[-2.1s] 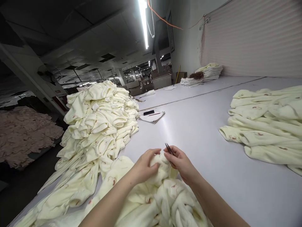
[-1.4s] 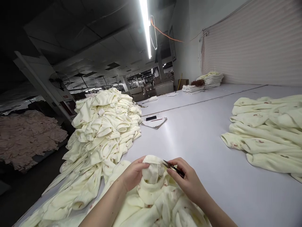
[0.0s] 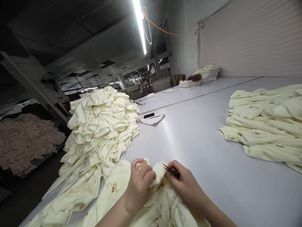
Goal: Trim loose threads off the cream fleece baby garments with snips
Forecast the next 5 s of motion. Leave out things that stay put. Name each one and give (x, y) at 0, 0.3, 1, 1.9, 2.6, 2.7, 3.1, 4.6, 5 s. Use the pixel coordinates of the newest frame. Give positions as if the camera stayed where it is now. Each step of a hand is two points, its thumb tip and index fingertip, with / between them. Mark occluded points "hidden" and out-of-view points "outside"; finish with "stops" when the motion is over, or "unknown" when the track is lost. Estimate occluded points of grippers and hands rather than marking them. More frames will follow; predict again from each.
black thread snips: (172, 172) (173, 176) (174, 163) (172, 177) (162, 164) (165, 160) (167, 179) (155, 170) (157, 167)
bundle of cream fleece garments: (150, 203) (151, 204) (146, 202) (145, 200) (143, 199) (140, 200) (131, 214) (142, 199) (143, 197)
left hand: (149, 178)/(155, 180) (148, 180)/(155, 183) (190, 225)/outside (189, 223)/outside outside unknown
right hand: (168, 173)/(169, 174) (170, 177)/(165, 174) (172, 164)/(170, 165) (172, 178)/(171, 181) (160, 169)/(163, 175) (160, 164)/(163, 171) (163, 180)/(169, 189) (153, 173)/(153, 170) (153, 167)/(150, 168)

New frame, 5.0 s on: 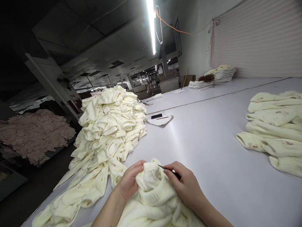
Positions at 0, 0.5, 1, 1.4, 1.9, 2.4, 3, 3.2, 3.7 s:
black thread snips: (170, 172) (167, 173) (164, 171) (168, 178) (169, 177) (170, 175) (178, 177) (168, 182) (174, 191)
bundle of cream fleece garments: (155, 203) (154, 203) (159, 205) (157, 206) (157, 206) (159, 206) (157, 204) (152, 207) (156, 214)
left hand: (147, 166)/(147, 169) (148, 168)/(149, 169) (148, 177)/(153, 177) (142, 177)/(149, 182) (145, 177)/(149, 184) (146, 180)/(152, 187) outside outside outside
right hand: (166, 171)/(161, 172) (165, 174)/(161, 175) (160, 176)/(158, 173) (164, 180)/(159, 175) (166, 176)/(162, 177) (167, 175)/(163, 177) (173, 181)/(170, 181) (168, 192)/(163, 184) (179, 190)/(176, 195)

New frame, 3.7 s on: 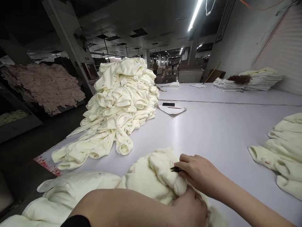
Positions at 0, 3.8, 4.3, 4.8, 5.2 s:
black thread snips: (177, 170) hidden hidden (221, 120) (165, 117)
bundle of cream fleece garments: (153, 180) (282, 184) (280, 141) (241, 120) (241, 120)
right hand: (183, 170)/(178, 173) (240, 179)/(238, 168) unknown

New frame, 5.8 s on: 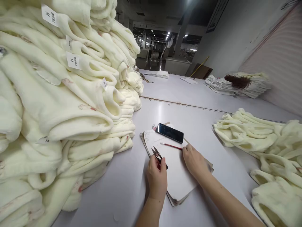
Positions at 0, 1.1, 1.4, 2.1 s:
black thread snips: (159, 157) (163, 160) (163, 163) (119, 150)
worn paper notebook: (176, 164) (179, 166) (181, 170) (140, 161)
red pen: (173, 146) (185, 137) (190, 140) (152, 157)
left hand: (162, 158)/(162, 161) (166, 161)/(158, 152) (165, 164)/(161, 155) unknown
right hand: (190, 153)/(185, 154) (170, 141)/(172, 143) (180, 151)/(186, 156) (100, 171)/(109, 161)

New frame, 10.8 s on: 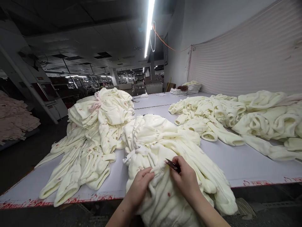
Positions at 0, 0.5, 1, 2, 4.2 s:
black thread snips: (173, 166) (167, 173) (169, 169) (192, 160) (172, 170)
bundle of cream fleece garments: (168, 166) (171, 167) (172, 167) (173, 170) (173, 167)
left hand: (154, 173)/(160, 174) (153, 169)/(161, 164) (155, 170)/(162, 164) (160, 157)/(158, 149) (159, 161)/(164, 162)
right hand: (172, 167)/(171, 168) (164, 173)/(161, 170) (167, 171)/(163, 169) (193, 162)/(187, 163) (169, 168)/(166, 164)

